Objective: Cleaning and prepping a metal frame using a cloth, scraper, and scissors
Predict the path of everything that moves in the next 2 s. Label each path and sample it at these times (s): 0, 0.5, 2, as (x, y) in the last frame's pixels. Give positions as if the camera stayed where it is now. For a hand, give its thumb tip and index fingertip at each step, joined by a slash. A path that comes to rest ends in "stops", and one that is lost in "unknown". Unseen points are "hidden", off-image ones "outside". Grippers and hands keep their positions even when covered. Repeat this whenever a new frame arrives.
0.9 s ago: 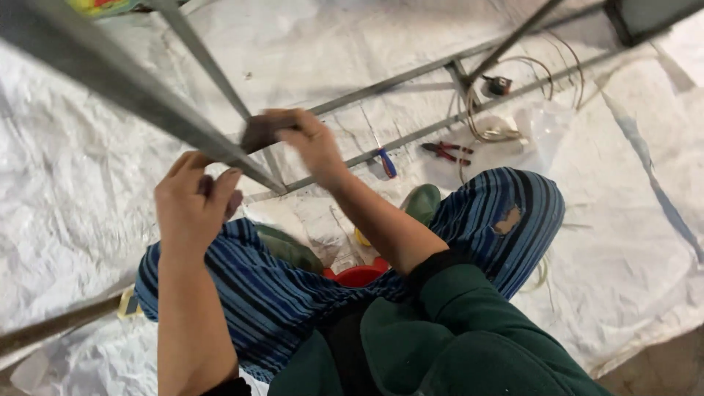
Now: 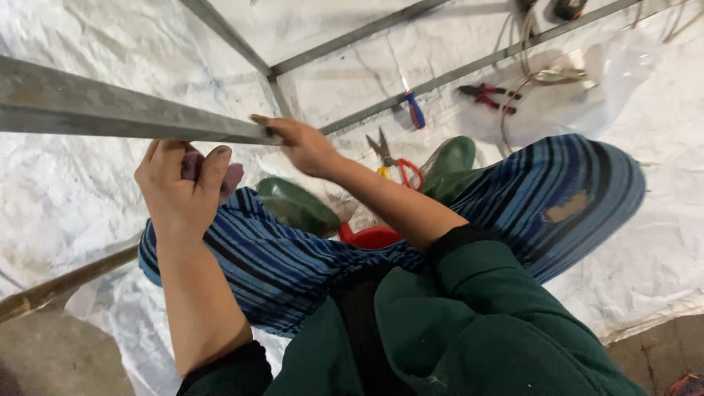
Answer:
dark reddish-brown sandpaper sheet: (267, 129) (304, 92) (277, 106)
small purple abrasive cloth: (218, 176) (228, 204) (258, 212)
left hand: (222, 146)/(202, 143) (248, 179)/(245, 168) (283, 178)/(265, 174)
right hand: (279, 147)/(260, 122) (325, 91)/(317, 84) (289, 110)/(260, 102)

